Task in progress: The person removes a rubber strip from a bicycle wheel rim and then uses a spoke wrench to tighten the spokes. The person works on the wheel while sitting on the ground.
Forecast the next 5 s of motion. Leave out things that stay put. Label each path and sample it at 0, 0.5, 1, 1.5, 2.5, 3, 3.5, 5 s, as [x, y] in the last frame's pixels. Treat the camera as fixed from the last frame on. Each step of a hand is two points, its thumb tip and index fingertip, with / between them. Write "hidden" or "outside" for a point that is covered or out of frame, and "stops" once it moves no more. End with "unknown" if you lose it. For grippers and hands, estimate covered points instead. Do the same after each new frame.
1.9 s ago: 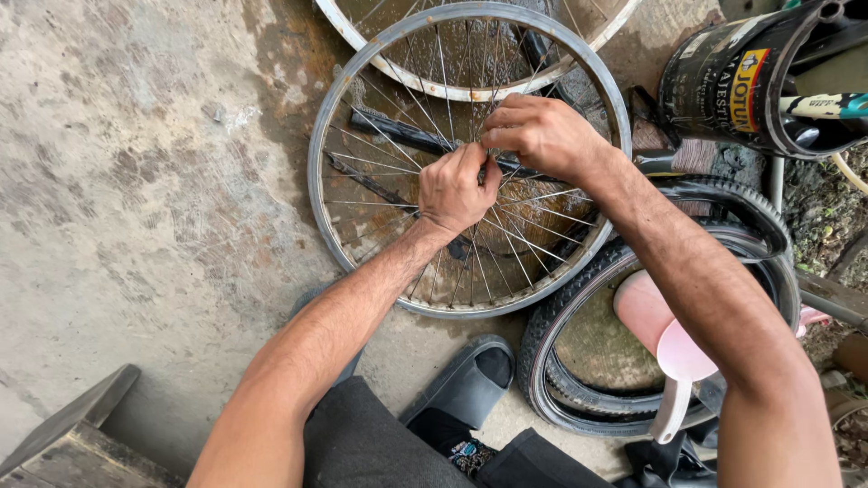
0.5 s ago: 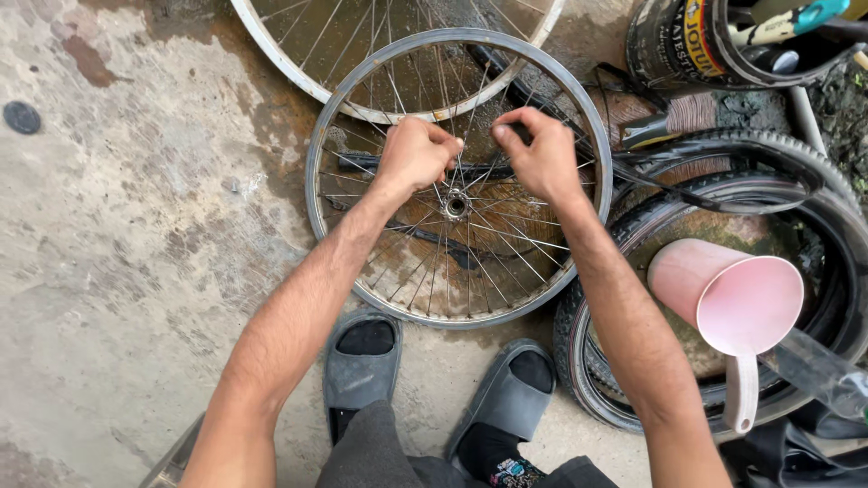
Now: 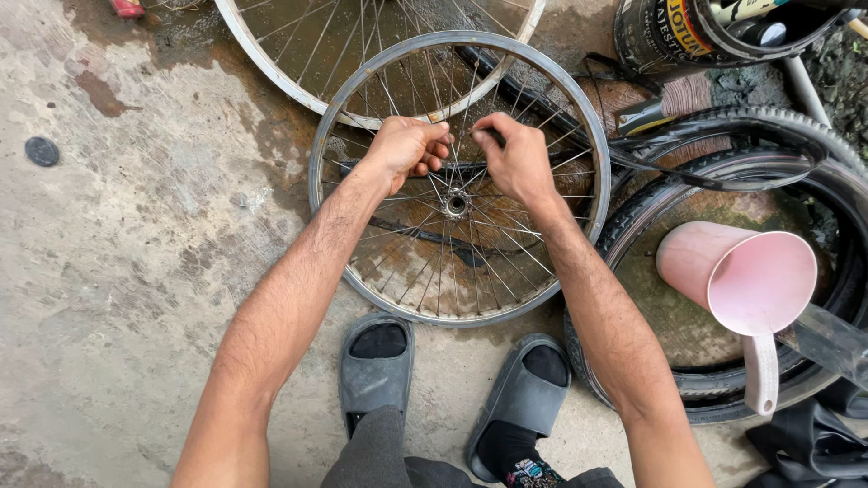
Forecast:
small dark scouring pad: [492, 137] [483, 111] hidden hidden hidden hidden hidden [531, 123]
left hand: [446, 128]/[448, 142] [470, 164]/[459, 166] [463, 163]/[456, 176] [465, 160]/[458, 174] [466, 161]/[459, 175] [468, 160]/[461, 175] [467, 161]/[461, 177] [459, 151]/[447, 144]
right hand: [478, 134]/[478, 129] [476, 120]/[481, 104] [449, 142]/[459, 148] [461, 136]/[470, 150] [454, 129]/[459, 151] [458, 131]/[463, 151] [463, 130]/[464, 152] [541, 116]/[529, 126]

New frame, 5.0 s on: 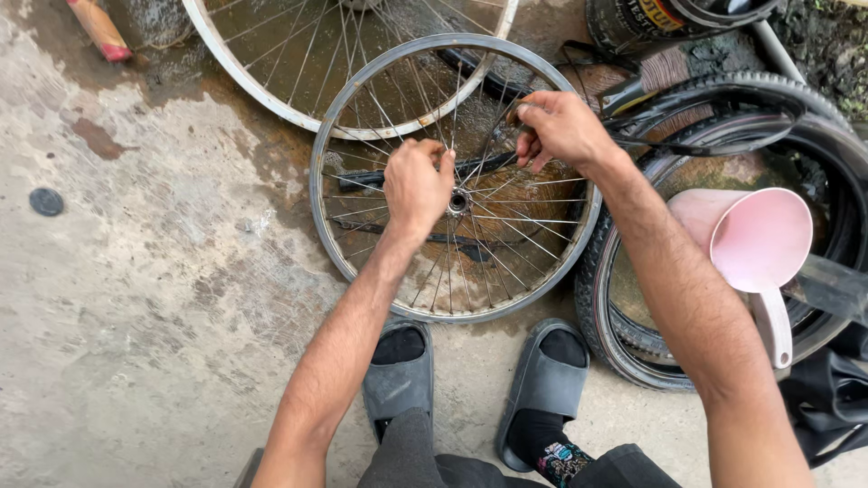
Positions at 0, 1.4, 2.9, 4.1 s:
silver spoked bicycle wheel with slim hub: [456, 179] [611, 113] [667, 157] [592, 167]
small dark scouring pad: [517, 117] [678, 143] hidden [626, 130]
left hand: [452, 154]/[440, 149] [633, 64]/[608, 72] [698, 251]/[702, 241] [624, 164]/[585, 139]
right hand: [525, 108]/[515, 120] [689, 140]/[658, 144] [710, 202]/[699, 197] [619, 129]/[626, 123]

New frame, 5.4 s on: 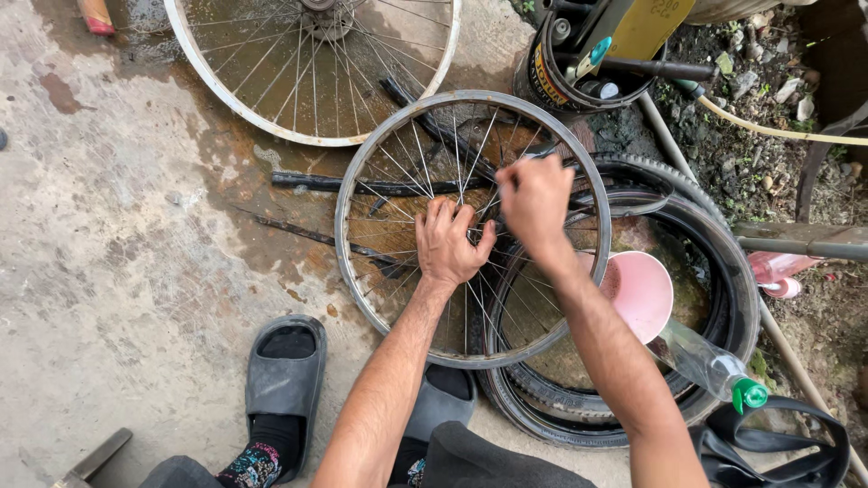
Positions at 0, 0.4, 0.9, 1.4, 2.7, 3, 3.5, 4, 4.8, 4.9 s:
silver spoked bicycle wheel with slim hub: [472, 229] [474, 230] [474, 228] [471, 228] [477, 243] [479, 251] [483, 253] [519, 244] [548, 167] [543, 153]
small dark scouring pad: hidden hidden hidden hidden hidden hidden [561, 167] [675, 185] [647, 83] [687, 86]
left hand: [490, 224]/[469, 223] [492, 222]/[471, 224] [491, 222]/[470, 223] [488, 221]/[467, 220] [490, 227]/[469, 221] [493, 225]/[474, 226] [497, 229]/[475, 232] [518, 251]/[487, 247] [605, 71]/[641, 14] [608, 52]/[636, 3]
right hand: [503, 169]/[513, 177] [512, 155]/[523, 163] [516, 156]/[521, 160] [506, 162]/[520, 164] [499, 175]/[511, 183] [538, 140]/[546, 140] [557, 164]/[570, 160] [629, 197]/[645, 178] [618, 150]/[631, 119] [643, 164]/[657, 141]

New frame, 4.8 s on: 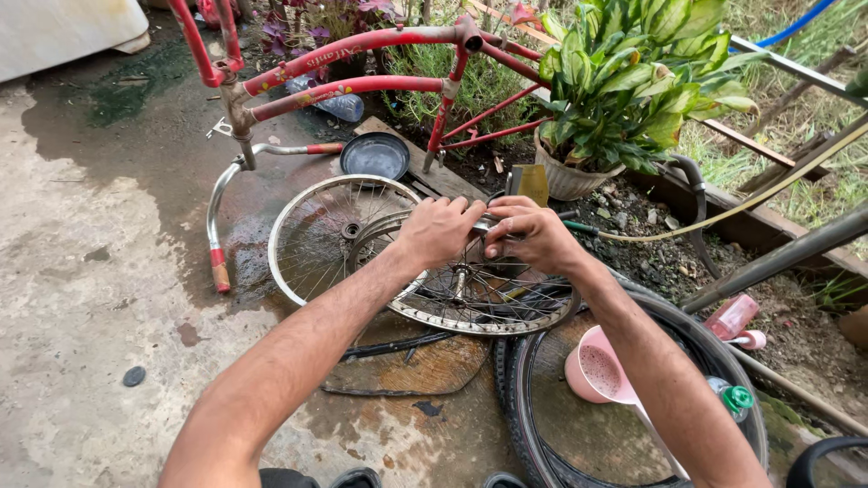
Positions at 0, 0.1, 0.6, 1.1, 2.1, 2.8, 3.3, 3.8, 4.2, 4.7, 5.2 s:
silver spoked bicycle wheel with slim hub: [464, 271] [466, 272] [461, 278] [502, 281] [504, 283] [479, 261] [473, 268] [480, 279] [501, 290] [523, 299] [516, 304]
small dark scouring pad: [486, 225] [499, 222] [573, 334] [571, 310] [566, 254] [512, 251] [493, 270] hidden hidden hidden hidden
left hand: [472, 227]/[476, 207] [474, 223]/[479, 206] [514, 220]/[514, 209] [599, 233]/[595, 214] [582, 217]/[558, 226] [522, 220]/[527, 221] [516, 235]/[518, 234] [512, 232]/[512, 234] [512, 239]/[513, 241] [526, 259]/[525, 257] [526, 269]/[516, 283]
right hand: [490, 254]/[486, 239] [502, 257]/[500, 244] [574, 342]/[566, 332] [559, 369]/[555, 365] [563, 254]/[558, 245] [508, 257]/[509, 251] [496, 268]/[508, 256] [492, 284]/[508, 266] [494, 294]/[510, 278] [508, 303]/[524, 285] [517, 311]/[533, 295]

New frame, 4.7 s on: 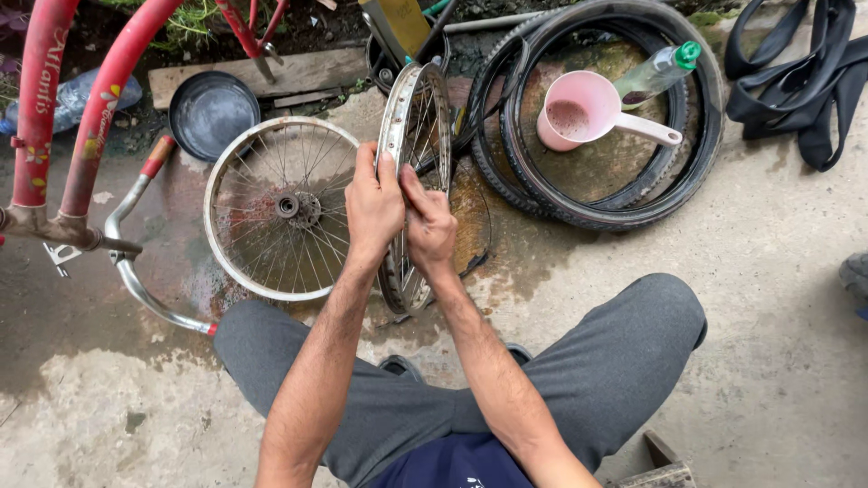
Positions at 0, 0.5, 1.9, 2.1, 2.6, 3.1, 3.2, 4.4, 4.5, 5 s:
silver spoked bicycle wheel with slim hub: [414, 190] [414, 195] [404, 189] [402, 191] [392, 195] [390, 193] [394, 195] [407, 197] [407, 199] [395, 201]
small dark scouring pad: hidden hidden hidden hidden hidden [402, 203] [400, 201] [429, 199] [427, 202] [416, 199]
left hand: [384, 151]/[384, 147] [395, 156]/[399, 176] [372, 151]/[372, 164] [367, 151]/[370, 167] [356, 158]/[352, 169] [363, 162]/[359, 172] [370, 164]/[366, 175] [401, 165]/[402, 161] [400, 164]/[401, 163] [383, 161]/[385, 163]
right hand: [408, 198]/[408, 170] [423, 195]/[424, 170] [403, 194]/[403, 169] [408, 190]/[402, 169] [402, 196]/[399, 178] [402, 197]/[399, 183] [400, 195]/[398, 182] [412, 189]/[425, 194] stops

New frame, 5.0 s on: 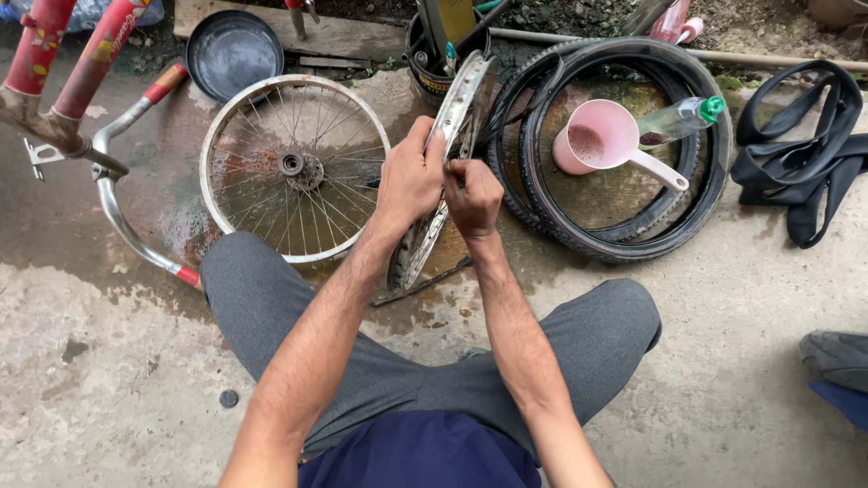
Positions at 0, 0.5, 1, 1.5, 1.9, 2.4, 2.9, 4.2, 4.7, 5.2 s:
silver spoked bicycle wheel with slim hub: [441, 174] [437, 175] [435, 179] [435, 179] [434, 179] [430, 181] [434, 183] [458, 177] [462, 177] [466, 172]
left hand: [439, 131]/[437, 134] [443, 130]/[434, 136] [439, 133]/[431, 138] [435, 130]/[432, 136] [435, 133]/[432, 138] [436, 133]/[437, 141] [437, 139]/[437, 141] [452, 135]/[456, 142] [462, 138]/[457, 139] [467, 130]/[463, 133]
right hand: [450, 164]/[458, 172] [449, 167]/[459, 172] [441, 167]/[459, 173] [436, 169]/[462, 177] [438, 177]/[463, 180] [435, 177]/[460, 183] [438, 183]/[462, 192] [466, 166]/[478, 180] [475, 169]/[481, 176] [477, 173]/[492, 179]

